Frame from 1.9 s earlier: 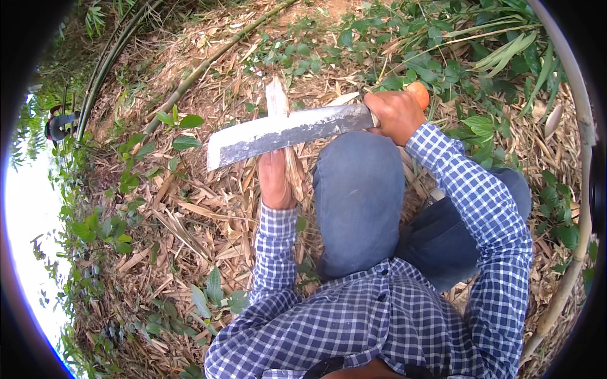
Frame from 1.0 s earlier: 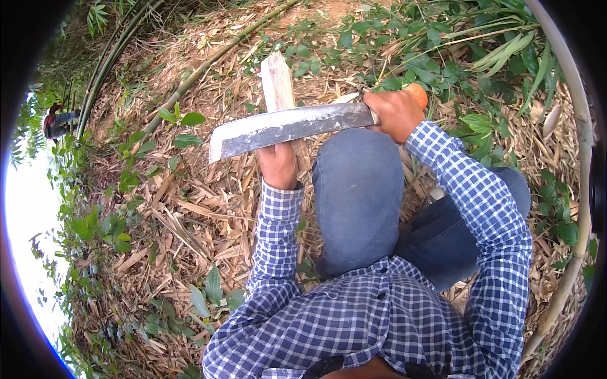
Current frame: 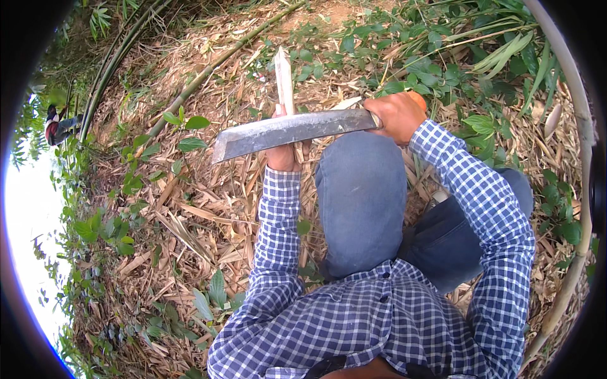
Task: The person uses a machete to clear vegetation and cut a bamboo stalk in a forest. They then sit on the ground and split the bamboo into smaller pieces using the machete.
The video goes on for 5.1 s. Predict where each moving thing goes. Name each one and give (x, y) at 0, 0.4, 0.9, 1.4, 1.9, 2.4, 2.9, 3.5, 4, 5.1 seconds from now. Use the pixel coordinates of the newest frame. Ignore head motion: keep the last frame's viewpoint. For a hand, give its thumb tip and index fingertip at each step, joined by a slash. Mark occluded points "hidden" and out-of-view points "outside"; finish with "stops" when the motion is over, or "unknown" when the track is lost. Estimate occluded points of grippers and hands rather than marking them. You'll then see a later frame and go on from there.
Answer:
machete with orange handle: (318, 124) (321, 123) (326, 113) (322, 121) (322, 124) (328, 111) (325, 120) (322, 124) (324, 122) (325, 118)
pale split bamboo piece: (287, 104) (286, 125) (292, 168) (291, 103) (287, 139) (283, 179) (297, 102) (297, 101) (300, 115) (297, 106)
left hand: (271, 113)/(294, 112) (273, 135)/(296, 130) (280, 178)/(298, 184) (290, 117)/(290, 108) (278, 148)/(285, 136) (269, 179)/(284, 178) (278, 103)/(303, 102) (284, 102)/(307, 105) (286, 117)/(305, 117) (287, 112)/(307, 113)
right hand: (366, 131)/(375, 115) (373, 128)/(380, 110) (376, 127)/(384, 112) (373, 132)/(377, 112) (376, 127)/(379, 106) (379, 122)/(388, 110) (372, 129)/(379, 111) stops

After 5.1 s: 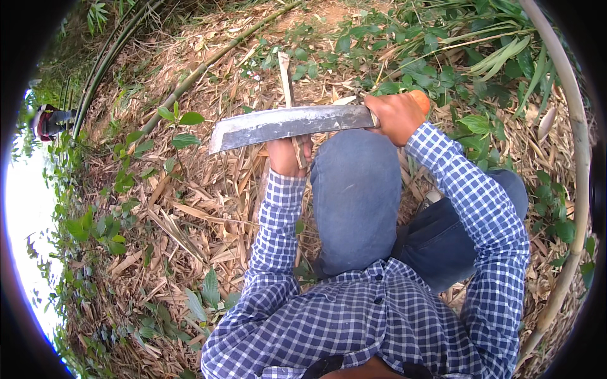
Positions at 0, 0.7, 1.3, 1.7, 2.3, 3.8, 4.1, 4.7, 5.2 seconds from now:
machete with orange handle: (318, 118) (322, 101) (317, 117) (320, 121) (321, 116) (319, 117) (319, 118) (311, 121) (321, 117)
pale split bamboo piece: (290, 106) (278, 162) (293, 100) (293, 107) (282, 152) (286, 100) (286, 126) (280, 103) (284, 144)
left hand: (280, 112)/(300, 113) (269, 159)/(289, 158) (278, 105)/(301, 103) (279, 110)/(301, 112) (271, 145)/(288, 153) (280, 116)/(280, 105) (275, 134)/(274, 122) (265, 106)/(285, 105) (270, 143)/(286, 144)

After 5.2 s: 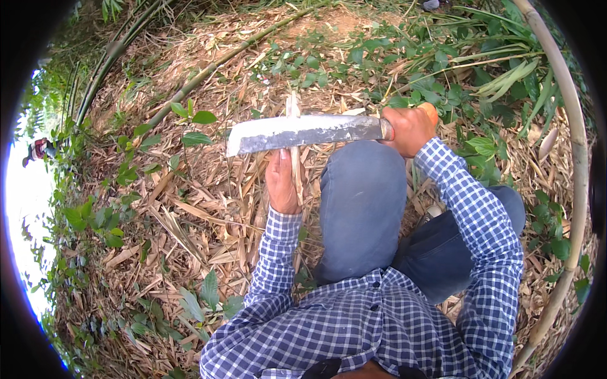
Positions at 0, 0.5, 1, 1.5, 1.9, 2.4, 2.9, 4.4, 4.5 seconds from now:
machete with orange handle: (331, 129) (339, 119) (320, 60) (387, 48) (390, 10) (383, 33) (340, 101) (326, 137) (327, 138)
pale split bamboo piece: (295, 152) (281, 180) (230, 124) hidden hidden hidden (304, 96) (306, 109) (307, 116)
left hand: (281, 150)/(296, 152) (271, 182)/(283, 184) (222, 130)/(236, 128) (324, 67)/(325, 64) (335, 57)/(335, 55) (315, 64)/(319, 62) (294, 101)/(303, 96) (299, 124)/(304, 123) (298, 133)/(301, 128)
right hand: (383, 140)/(390, 123) (378, 139)/(390, 127) (378, 94)/(389, 73) (413, 112)/(420, 113) (413, 87)/(422, 91) (415, 110)/(420, 106) (381, 136)/(385, 126) (373, 141)/(384, 131) (375, 141)/(386, 130)

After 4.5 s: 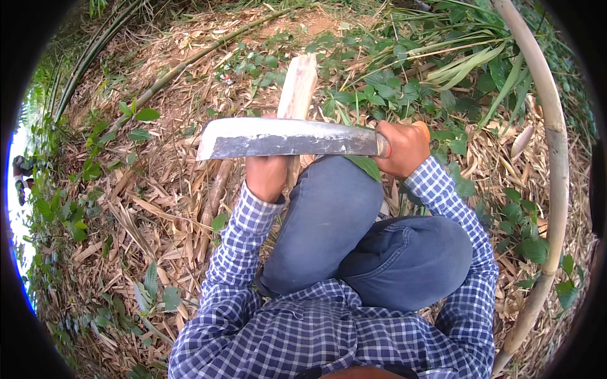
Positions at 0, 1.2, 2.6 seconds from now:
left hand: (279, 130)/(284, 124) (284, 127)/(288, 111) (284, 120)/(291, 106)

